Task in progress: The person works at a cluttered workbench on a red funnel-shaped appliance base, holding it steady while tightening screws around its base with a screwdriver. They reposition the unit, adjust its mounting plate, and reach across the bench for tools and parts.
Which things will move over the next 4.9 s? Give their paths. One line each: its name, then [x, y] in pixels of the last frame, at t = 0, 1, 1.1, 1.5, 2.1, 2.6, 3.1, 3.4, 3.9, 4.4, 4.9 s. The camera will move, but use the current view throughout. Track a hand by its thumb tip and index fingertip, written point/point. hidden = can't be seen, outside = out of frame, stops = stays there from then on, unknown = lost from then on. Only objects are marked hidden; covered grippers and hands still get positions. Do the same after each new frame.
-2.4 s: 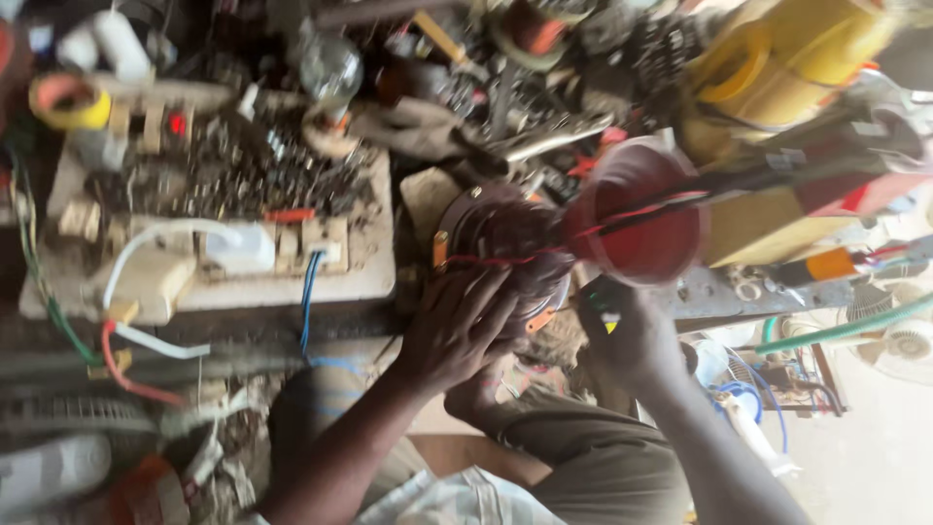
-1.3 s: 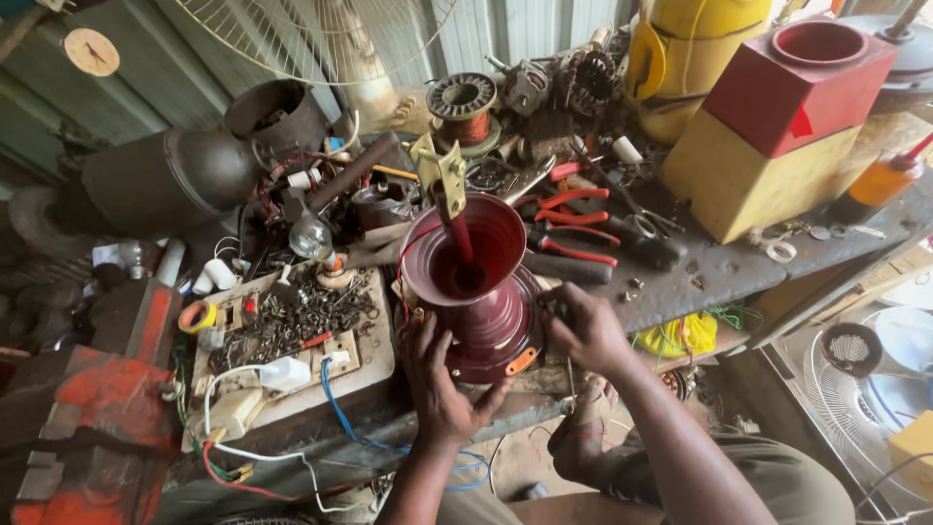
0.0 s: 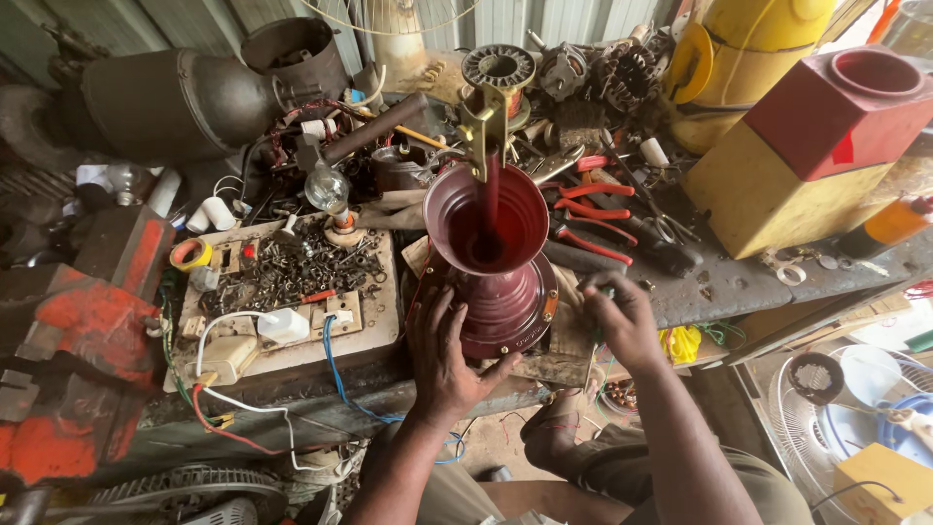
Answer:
maroon ceiling fan motor with funnel-shaped canopy and rod: [488, 296] [487, 286] [486, 285] [486, 285] [487, 282] [485, 280] [482, 279] [485, 279] [485, 281] [490, 279] [490, 276]
green-handled screwdriver: [598, 335] [593, 341] [596, 342] [584, 327] [541, 328] [530, 334] [518, 339] [533, 334] [530, 340] [540, 335] [538, 330]
left hand: [517, 354]/[460, 301] [510, 347]/[485, 321] [522, 351]/[500, 322] [524, 347]/[516, 319] [522, 350]/[520, 330] [523, 352]/[518, 333] [520, 355]/[516, 332] [521, 354]/[517, 331] [523, 353]/[523, 328] stops
right hand: [584, 291]/[578, 285] [575, 294]/[578, 294] [585, 295]/[589, 289] [574, 338]/[594, 282] [535, 345]/[531, 304] [523, 356]/[506, 333] [533, 352]/[507, 324] [524, 356]/[534, 316] [523, 363]/[532, 317] [528, 359]/[540, 315] [531, 347]/[541, 306]

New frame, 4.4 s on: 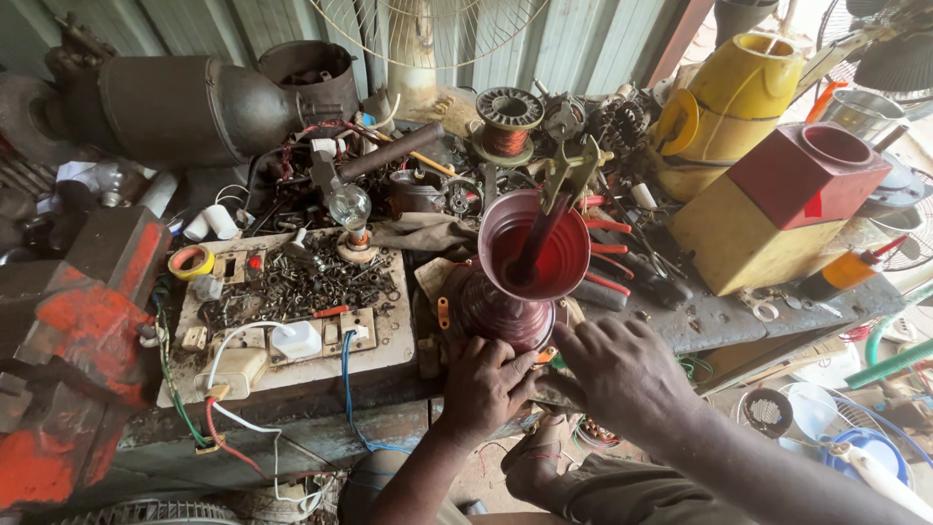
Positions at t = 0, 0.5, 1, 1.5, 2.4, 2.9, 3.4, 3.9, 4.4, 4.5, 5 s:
right hand: [548, 384]/[560, 341] [551, 372]/[560, 332] [565, 375]/[562, 317] [574, 378]/[572, 332] [563, 315]/[564, 285] stops

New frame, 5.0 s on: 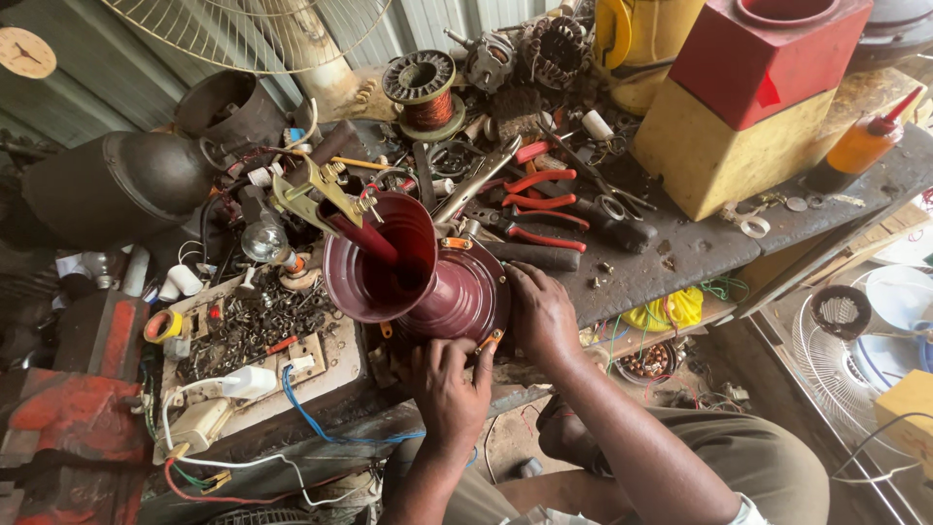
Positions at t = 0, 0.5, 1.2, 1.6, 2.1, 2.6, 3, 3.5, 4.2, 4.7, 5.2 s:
left hand: [493, 345]/[473, 349] [484, 356]/[481, 344] [480, 366]/[469, 367] [484, 412]/[495, 421] [504, 419]/[514, 445] [509, 448]/[510, 462] [463, 399]/[448, 379] [455, 366]/[415, 333] [453, 363]/[413, 331] [451, 367]/[417, 337] [453, 367]/[420, 335]
right hand: [514, 294]/[509, 265] [515, 298]/[510, 266] [517, 293]/[509, 263] [525, 403]/[519, 405] [514, 464]/[505, 441] [519, 467]/[511, 452] [528, 439]/[529, 428] [534, 425]/[530, 412] [515, 292]/[516, 290] [527, 298]/[530, 292] [638, 256]/[633, 243]

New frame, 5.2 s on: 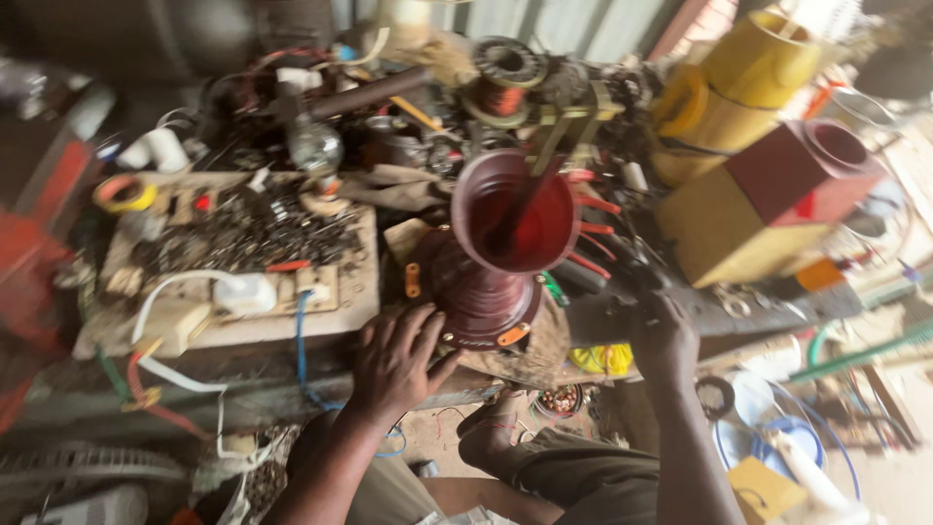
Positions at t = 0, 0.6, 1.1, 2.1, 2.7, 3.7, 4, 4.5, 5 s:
green-handled screwdriver: [554, 289] [554, 289] [554, 289] [554, 289] [549, 285] [562, 310] [556, 312] [545, 311] [548, 310]
right hand: [641, 305]/[640, 293] [640, 289]/[636, 277] [610, 291]/[612, 281] [617, 286]/[618, 275] [556, 304]/[560, 280] [583, 306]/[600, 274] [573, 303]/[595, 275] [558, 310]/[570, 269] [562, 311]/[573, 266]

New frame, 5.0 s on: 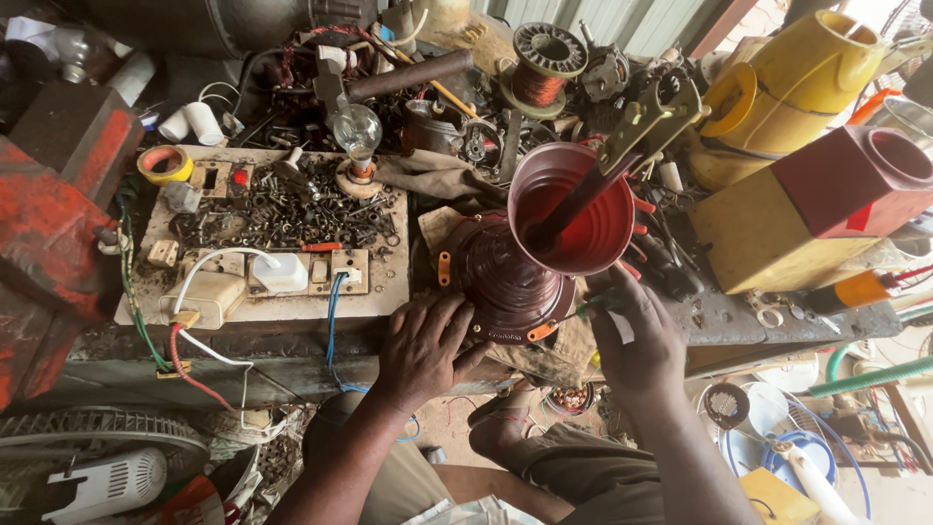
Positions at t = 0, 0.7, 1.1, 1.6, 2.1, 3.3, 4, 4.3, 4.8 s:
left hand: [490, 344]/[467, 300] [490, 344]/[466, 301] [490, 343]/[467, 300] [490, 345]/[467, 301] [489, 343]/[466, 300] [544, 333]/[563, 299] stops
right hand: [595, 310]/[612, 265] [589, 313]/[606, 276] [590, 313]/[610, 271] [597, 306]/[618, 264] [601, 308]/[619, 265] [576, 326]/[589, 282] [595, 324]/[618, 276] [603, 325]/[617, 279] [606, 332]/[616, 286]

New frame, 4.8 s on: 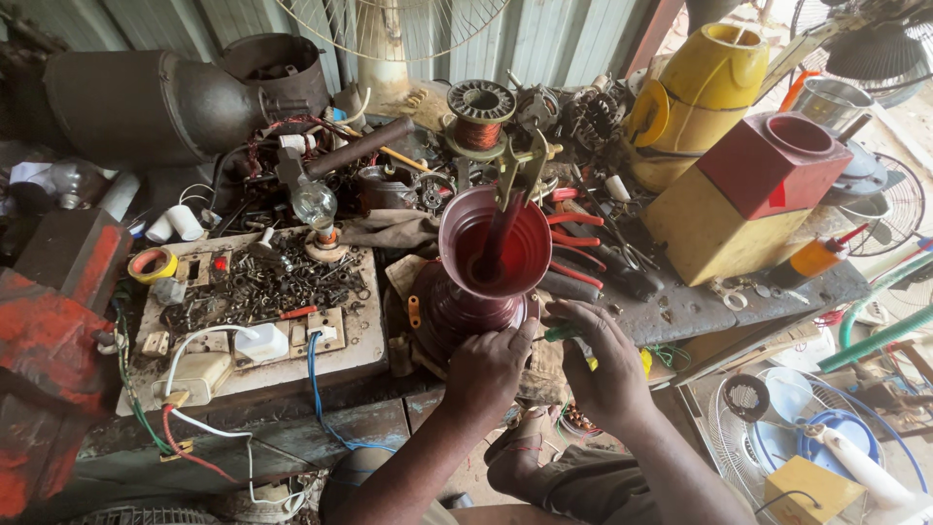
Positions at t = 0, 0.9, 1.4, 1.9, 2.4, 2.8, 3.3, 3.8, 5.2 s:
maroon ceiling fan motor with funnel-shaped canopy and rod: [472, 306] [473, 306] [478, 308] [484, 296] [480, 294] [464, 289] [471, 290] stops
green-handled screwdriver: [560, 332] [564, 341] [574, 443] [564, 452] [567, 457] [569, 460] [568, 462] stops
left hand: [519, 348]/[531, 313] [516, 349]/[528, 317] [526, 352]/[529, 333] [532, 346]/[530, 329] [528, 342]/[511, 345] [500, 337]/[494, 332] [513, 331]/[512, 329] [506, 342]/[506, 346] [519, 345]/[510, 348]
right hand: [567, 343]/[563, 300] [571, 345]/[568, 307] [590, 423]/[587, 400] [565, 435]/[560, 413] [563, 439]/[559, 415] [563, 440]/[560, 412] [560, 440]/[557, 414] [556, 443]/[550, 417] [555, 447]/[548, 424]

